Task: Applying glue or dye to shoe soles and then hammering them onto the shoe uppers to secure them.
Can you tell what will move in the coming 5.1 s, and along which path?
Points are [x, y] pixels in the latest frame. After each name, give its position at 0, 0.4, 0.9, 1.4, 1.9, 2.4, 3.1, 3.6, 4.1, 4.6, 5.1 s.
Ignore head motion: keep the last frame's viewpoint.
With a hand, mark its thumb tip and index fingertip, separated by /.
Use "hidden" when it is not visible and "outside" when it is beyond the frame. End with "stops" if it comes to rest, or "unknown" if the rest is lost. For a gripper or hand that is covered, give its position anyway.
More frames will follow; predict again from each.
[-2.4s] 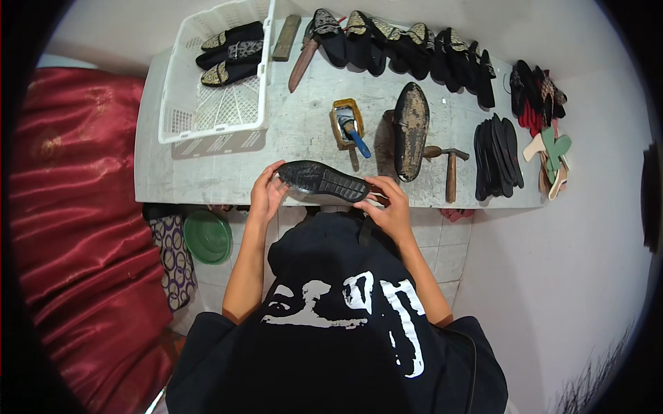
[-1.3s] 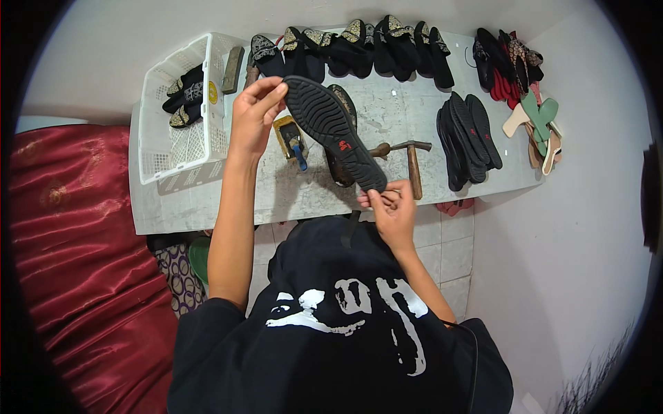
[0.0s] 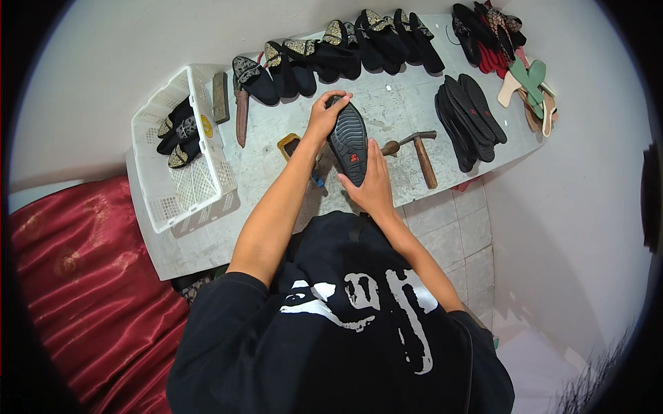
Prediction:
black rubber sole with red logo: [349, 140] [351, 137] [350, 135] [347, 131] [348, 140] [354, 159] [350, 145] stops
black shoe upper on a last: hidden hidden hidden hidden hidden [355, 159] [354, 151] stops
wooden-handled hammer: [424, 156] [424, 156] [424, 156] [424, 156] [424, 156] [424, 156] [424, 156] [422, 141] [386, 121] [373, 118] [370, 117]
left hand: [348, 98]/[346, 93] [348, 96]/[346, 95] [347, 96]/[346, 98] [342, 96]/[346, 96] [340, 112]/[327, 104] [340, 126]/[329, 118] [357, 133]/[331, 116] stops
right hand: [343, 175]/[374, 139] [343, 172]/[373, 140] [344, 165]/[373, 136] [341, 159]/[351, 125] [349, 158]/[352, 126] [360, 155]/[357, 127] [383, 159]/[381, 141] [418, 152]/[418, 148] [380, 137]/[380, 137] [372, 129]/[371, 124] [372, 130]/[363, 117]

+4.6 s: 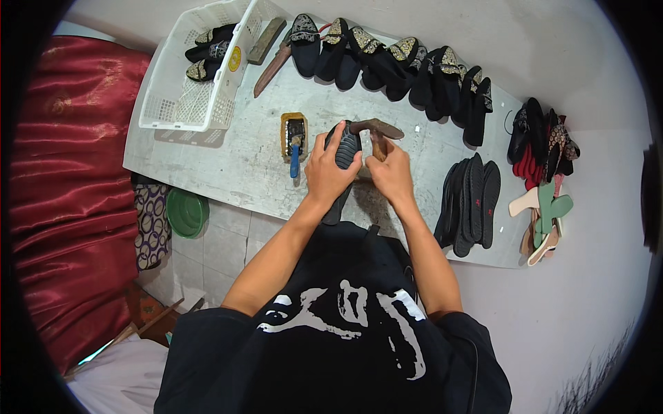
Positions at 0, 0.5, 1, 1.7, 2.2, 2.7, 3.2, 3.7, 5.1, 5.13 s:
wooden-handled hammer: [378, 147] [378, 145] [380, 159] [391, 177] [388, 176] [382, 173] [372, 150] [372, 149] [346, 171] [344, 170]
left hand: [358, 155]/[344, 120] [360, 155]/[344, 120] [360, 154]/[346, 119] [362, 158]/[344, 119] [359, 160]/[343, 119] [359, 159]/[343, 118] [362, 160]/[344, 118] [358, 162]/[338, 123] [353, 157]/[340, 143] [353, 158]/[339, 143]
right hand: [372, 156]/[374, 151] [371, 157]/[373, 139] [368, 165]/[373, 161] [371, 182]/[378, 182] [372, 180]/[377, 175] [373, 184]/[370, 151] [365, 160]/[364, 136] [372, 159]/[365, 134] [356, 173]/[358, 164] [354, 174]/[356, 165]

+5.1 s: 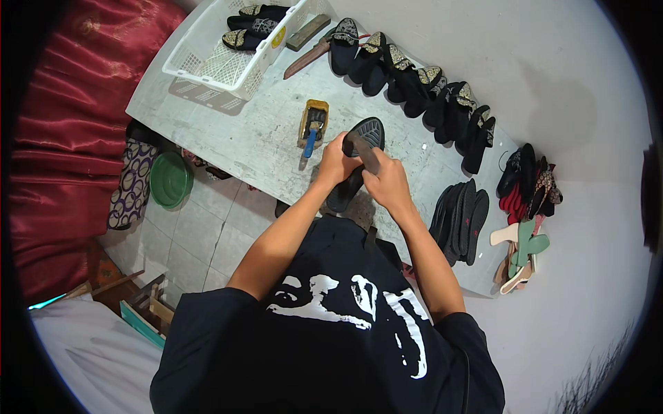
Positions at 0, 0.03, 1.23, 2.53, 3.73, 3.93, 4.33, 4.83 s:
black rubber sole with red logo: [353, 157] [354, 158] [354, 157] [360, 149] [362, 147] [363, 147] [360, 152] [362, 152]
black shoe upper on a last: [355, 166] [356, 166] [360, 166] [370, 156] stops
wooden-handled hammer: [369, 160] [367, 159] [394, 155] [391, 187] [379, 186] [381, 190] [390, 190] [389, 176]
left hand: [366, 157]/[356, 141] [365, 158]/[356, 141] [373, 158]/[358, 135] [379, 129]/[358, 114] [380, 127]/[360, 115] [380, 128]/[360, 115] [375, 131]/[363, 119] [371, 135]/[363, 118]
right hand: [370, 169]/[373, 162] [369, 169]/[371, 162] [384, 163]/[385, 148] [376, 189]/[383, 163] [370, 194]/[374, 181] [372, 193]/[375, 184] [371, 185]/[374, 191] [368, 165]/[375, 174]

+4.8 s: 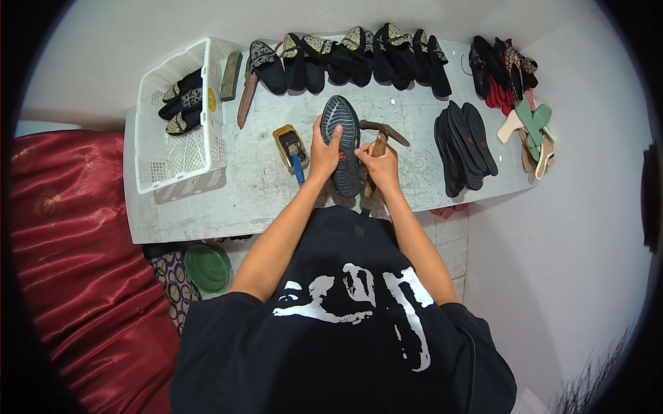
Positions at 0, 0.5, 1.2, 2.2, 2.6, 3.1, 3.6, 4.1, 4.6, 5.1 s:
black rubber sole with red logo: [344, 145] [345, 145] [342, 133] [344, 131] [346, 129] stops
black shoe upper on a last: [353, 143] [352, 145] [351, 133] [356, 135] [358, 134] [360, 133] [359, 129] [358, 128] [360, 127] [353, 126]
wooden-handled hammer: [379, 148] [380, 145] [377, 141] [376, 188] [371, 182] [367, 184] [360, 195] [353, 191] [359, 180] [366, 172]
left hand: [341, 126]/[325, 115] [345, 126]/[324, 113] [355, 130]/[321, 107] [353, 126]/[324, 105] [355, 125]/[327, 101] [358, 124]/[330, 99] [358, 120]/[328, 96] [355, 119]/[328, 97] [345, 114]/[327, 98] [363, 173]/[332, 129]
right hand: [357, 151]/[367, 155] [356, 152]/[371, 154] [352, 144]/[363, 147] [361, 188]/[366, 185] [359, 186]/[363, 179] [354, 191]/[361, 187] [355, 198]/[362, 195] [356, 195]/[361, 194] [358, 186]/[361, 182] [359, 181]/[361, 166]

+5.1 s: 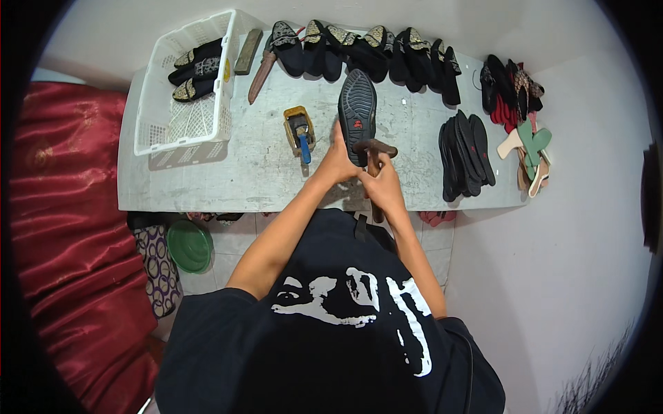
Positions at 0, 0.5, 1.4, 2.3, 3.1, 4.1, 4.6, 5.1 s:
black rubber sole with red logo: [357, 116] [358, 113] [359, 120] [355, 129] [353, 136] stops
black shoe upper on a last: [366, 118] [359, 116] [352, 125] [347, 132] [346, 134] [357, 138] [356, 138] [350, 136]
wooden-handled hammer: [373, 162] [372, 161] [371, 155] [372, 137] [372, 130] [384, 107] [385, 135] [370, 142]
left hand: [369, 165]/[345, 117] [370, 156]/[339, 121] [367, 166]/[337, 127] [370, 176]/[339, 134] [355, 135]/[343, 117] [352, 137]/[363, 112] [352, 135]/[358, 110] [357, 149]/[357, 110]
right hand: [366, 171]/[369, 156] [365, 172]/[372, 155] [365, 166]/[371, 158] [366, 151]/[374, 148] [365, 144]/[374, 142] [380, 121]/[385, 128] [379, 146]/[382, 151] [364, 156]/[372, 159]

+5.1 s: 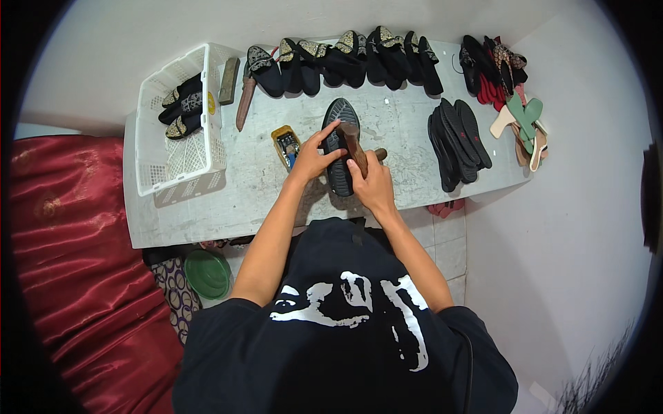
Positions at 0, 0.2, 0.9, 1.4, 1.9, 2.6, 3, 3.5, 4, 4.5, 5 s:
black rubber sole with red logo: [340, 145] [340, 143] [341, 145] [341, 145] [341, 145] [336, 160] [338, 159] [339, 158] [339, 158] [340, 150] [337, 142]
black shoe upper on a last: [337, 146] [336, 145] [337, 146] [337, 147] [337, 147] [334, 161] [336, 161] [337, 160] [337, 161] [339, 152] [337, 144]
wooden-handled hammer: [355, 148] [356, 156] [359, 177] [361, 178] [356, 152] [361, 150] [355, 119] [362, 122] [372, 160] [386, 175] [400, 178]
left hand: [345, 157]/[339, 119] [349, 174]/[341, 120] [346, 182]/[339, 119] [346, 183]/[339, 119] [349, 181]/[340, 121] [350, 183]/[327, 136] [351, 183]/[332, 134] [352, 184]/[333, 134] [352, 185]/[332, 135] [350, 175]/[336, 125] [349, 166]/[327, 114]
right hand: [352, 163]/[361, 164] [352, 170]/[361, 171] [356, 190]/[366, 189] [354, 189]/[363, 187] [352, 168]/[363, 167] [355, 164]/[362, 166] [351, 133]/[358, 138] [356, 135]/[364, 142] [366, 172]/[370, 169] [386, 184]/[383, 195] [402, 188]/[396, 198]

